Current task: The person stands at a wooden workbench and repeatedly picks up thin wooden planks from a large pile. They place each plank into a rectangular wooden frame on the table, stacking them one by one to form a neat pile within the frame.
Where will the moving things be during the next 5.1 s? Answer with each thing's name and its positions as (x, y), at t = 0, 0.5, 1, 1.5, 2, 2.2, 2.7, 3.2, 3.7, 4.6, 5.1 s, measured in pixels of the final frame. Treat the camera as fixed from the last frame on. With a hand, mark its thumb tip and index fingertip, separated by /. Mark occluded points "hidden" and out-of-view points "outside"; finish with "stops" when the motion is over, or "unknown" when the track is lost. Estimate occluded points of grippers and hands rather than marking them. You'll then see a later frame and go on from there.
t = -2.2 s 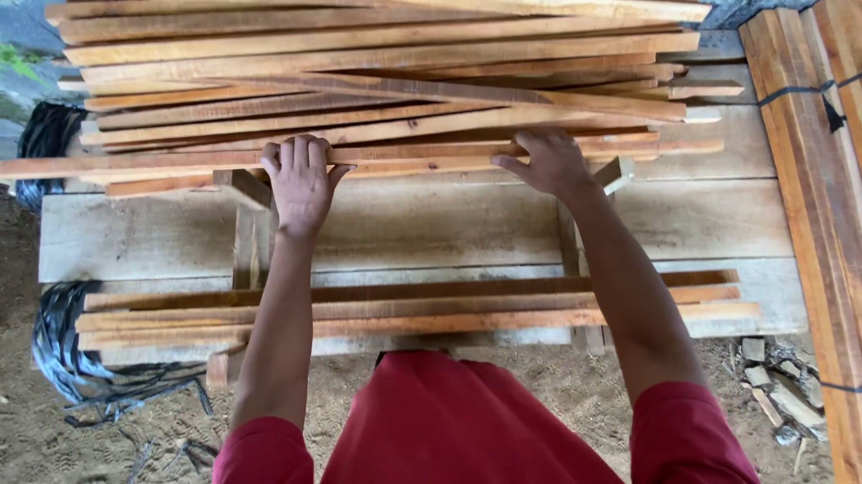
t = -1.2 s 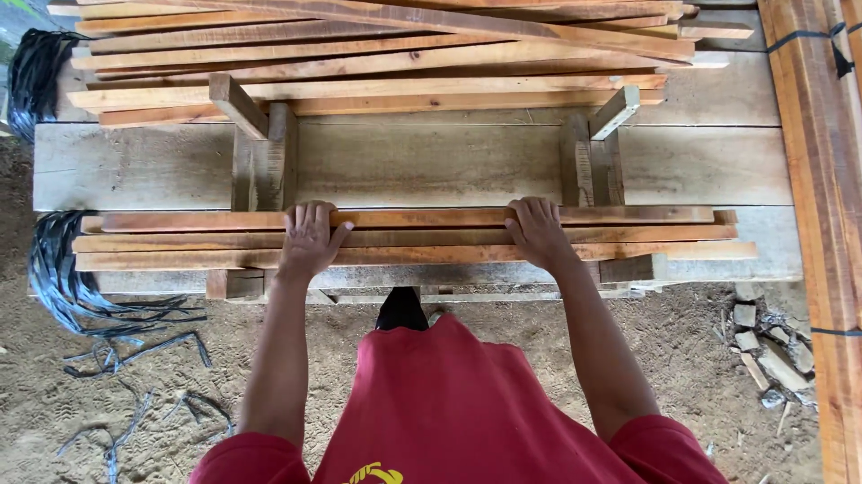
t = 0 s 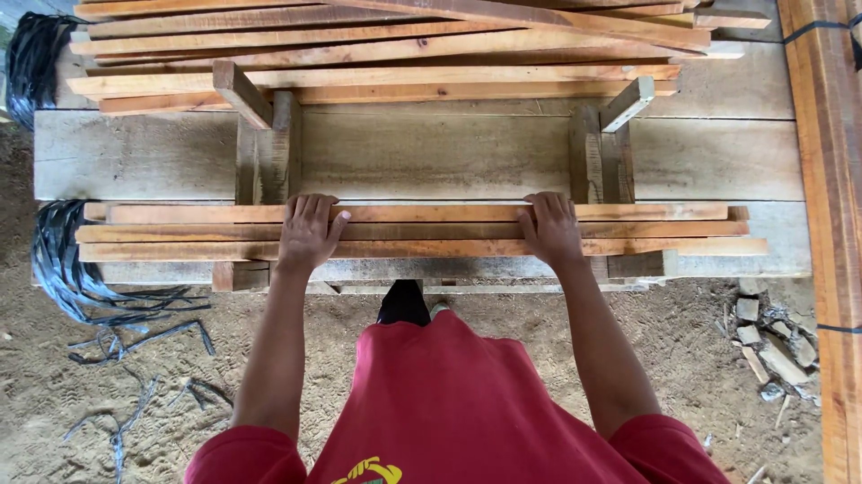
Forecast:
pale yellow wooden plank: (380, 77) (380, 77) (380, 77) (380, 77) (380, 77) (380, 77) (380, 77) (380, 77) (388, 80) (380, 64) (414, 83)
left hand: (347, 214)/(334, 201) (340, 216)/(337, 199) (347, 216)/(339, 206) (384, 213)/(377, 211) (325, 198)/(319, 210) (320, 195)/(317, 211) (319, 187)/(315, 193) (329, 143)/(328, 147) (329, 95)/(314, 65) (318, 73)/(302, 48) (326, 110)/(289, 73)
right hand: (517, 212)/(524, 198) (520, 217)/(533, 200) (522, 219)/(532, 202) (489, 213)/(496, 202) (539, 200)/(550, 205) (538, 199)/(548, 204) (538, 193)/(544, 202) (528, 135)/(540, 128) (498, 87)/(505, 53) (518, 74)/(527, 46) (533, 94)/(558, 56)

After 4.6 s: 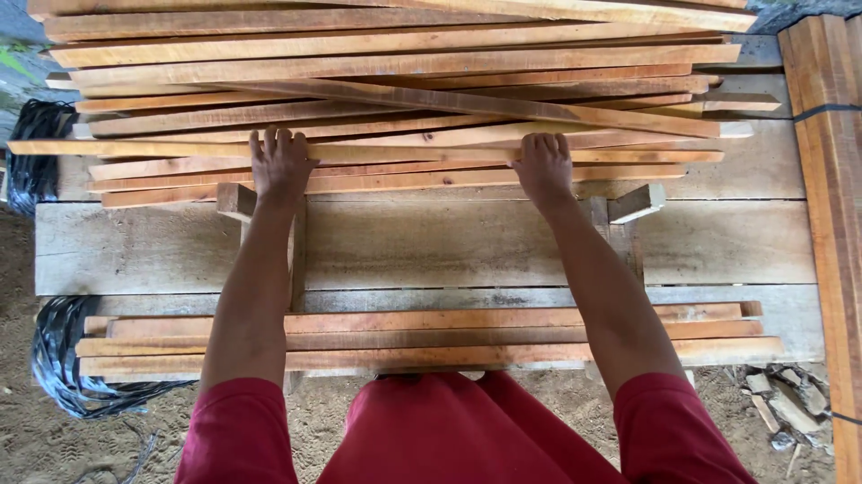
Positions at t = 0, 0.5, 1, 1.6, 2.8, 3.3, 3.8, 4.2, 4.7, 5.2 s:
pale yellow wooden plank: (377, 153) (412, 205) (408, 325) (396, 342) (392, 345) (391, 346) (400, 335) (397, 344) (392, 352) (396, 352)
left hand: (313, 164)/(296, 144) (320, 239)/(281, 210) (333, 358)/(300, 334) (335, 361)/(312, 338) (330, 363)/(314, 339) (333, 362)/(319, 340) (390, 351)/(393, 331) (305, 359)/(301, 340) (302, 364)/(300, 344) (325, 359)/(302, 339)
right hand: (519, 166)/(528, 144) (535, 229)/(561, 199) (540, 341)/(565, 318) (506, 367)/(526, 347) (510, 366)/(522, 341) (506, 364)/(513, 339) (494, 340)/(494, 320) (547, 350)/(549, 332) (547, 363)/(550, 340) (534, 339)/(546, 333)

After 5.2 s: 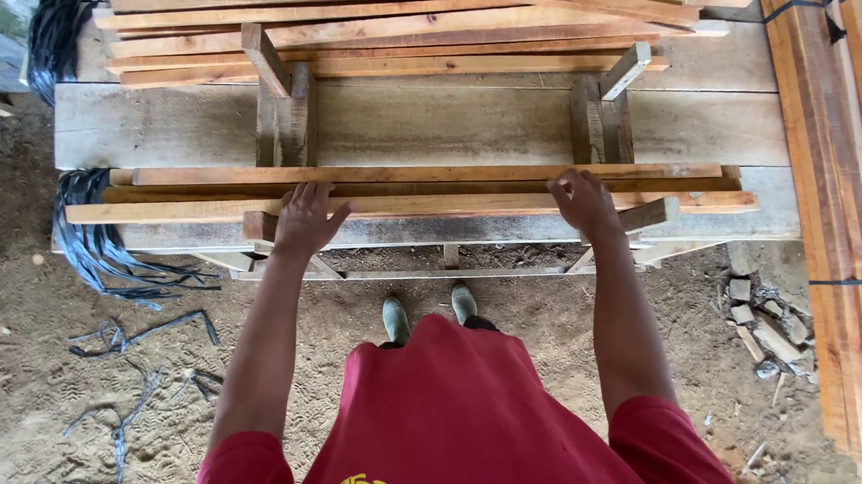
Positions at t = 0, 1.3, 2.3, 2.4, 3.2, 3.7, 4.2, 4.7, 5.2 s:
wooden plank with dark knot: (408, 24) (408, 24) (419, 39) (420, 41) outside outside (435, 115) (423, 175) (423, 179)
left hand: (352, 206)/(330, 189) (347, 71)/(338, 39) (351, 63)/(342, 40) (353, 54)/(347, 38) outside outside (330, 126)/(309, 91) (341, 191)/(332, 168) (338, 183)/(336, 168)
right hand: (548, 186)/(559, 186) (506, 65)/(505, 36) (517, 16)/outside (517, 18)/(514, 3) outside (571, 2)/outside (558, 124)/(574, 96) (537, 180)/(542, 159) (542, 178)/(540, 164)

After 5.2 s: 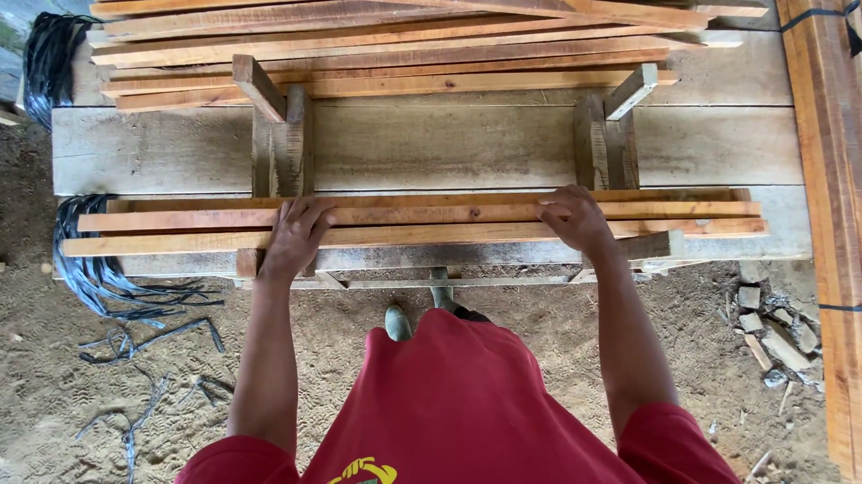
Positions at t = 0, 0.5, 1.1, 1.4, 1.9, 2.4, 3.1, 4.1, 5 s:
wooden plank with pointed end: (397, 40) (397, 40) (397, 40) (397, 40) (397, 40) (397, 40) (397, 40) (407, 62) (401, 19)
left hand: (336, 220)/(334, 204) (341, 225)/(329, 210) (341, 209)/(326, 191) (343, 223)/(333, 208) (330, 194)/(318, 190) (325, 186)/(315, 198) (351, 135)/(341, 140) (350, 87)/(339, 52) (341, 38)/(316, 9)
right hand: (542, 215)/(540, 201) (537, 220)/(541, 205) (535, 204)/(541, 188) (535, 216)/(543, 206) (551, 191)/(564, 185) (553, 187)/(566, 191) (530, 119)/(540, 118) (483, 63)/(490, 38) (543, 24)/(550, 8)

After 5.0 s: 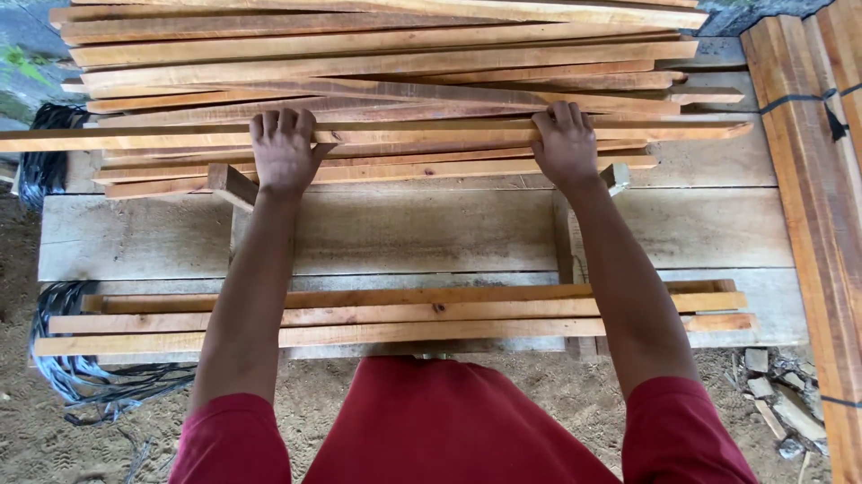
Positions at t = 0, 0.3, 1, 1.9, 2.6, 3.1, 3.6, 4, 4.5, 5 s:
wooden plank with pointed end: (391, 133) (407, 170) (403, 286) (400, 306) (408, 298) (404, 298) (393, 287) (399, 300) (405, 272) (406, 271)
left hand: (331, 148)/(306, 126) (322, 184)/(305, 163) (332, 296)/(314, 274) (329, 313)/(322, 298) (330, 308)/(319, 286) (332, 307)/(318, 293) (329, 300)/(304, 282) (329, 310)/(318, 290) (337, 281)/(329, 265) (333, 301)/(324, 293)
right hand: (532, 134)/(538, 121) (492, 176)/(517, 140) (501, 291)/(521, 270) (505, 315)/(514, 291) (506, 301)/(514, 281) (503, 301)/(519, 286) (500, 299)/(520, 274) (503, 303)/(516, 287) (502, 279)/(512, 260) (505, 298)/(515, 288)

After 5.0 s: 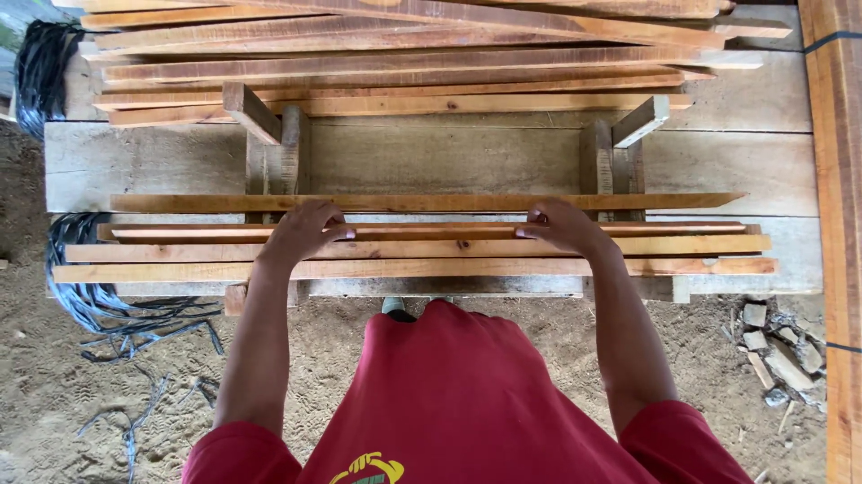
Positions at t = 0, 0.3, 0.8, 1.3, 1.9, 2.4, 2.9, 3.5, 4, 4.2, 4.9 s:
reddish-orange wooden plank: (426, 231) (417, 181) (419, 175) stops
wooden plank with pointed end: (426, 203) (426, 203) (426, 203) (411, 216) (416, 224) (415, 211) (415, 215) (417, 225) (414, 197) (417, 200) (420, 207)
brown wooden plank: hidden (417, 232) (417, 232) (417, 232) (417, 232) (417, 232) (417, 232) (415, 205) (413, 185) stops
left hand: (348, 231)/(338, 224) (343, 176)/(333, 170) (346, 186)/(334, 182) (339, 206)/(332, 206) (330, 234)/(326, 224) (328, 211)/(315, 200) (327, 211)/(318, 207) (337, 226)/(331, 222) (331, 195)/(324, 174) (333, 201)/(326, 179) (340, 194)/(337, 172)
right hand: (521, 232)/(531, 224) (517, 187)/(532, 178) (511, 192)/(522, 186) (523, 210)/(525, 206) (521, 232)/(531, 223) (519, 211)/(524, 202) (517, 216)/(529, 209) (518, 228)/(526, 223) (520, 212)/(530, 179) (515, 209)/(529, 183) (519, 197)/(531, 184)

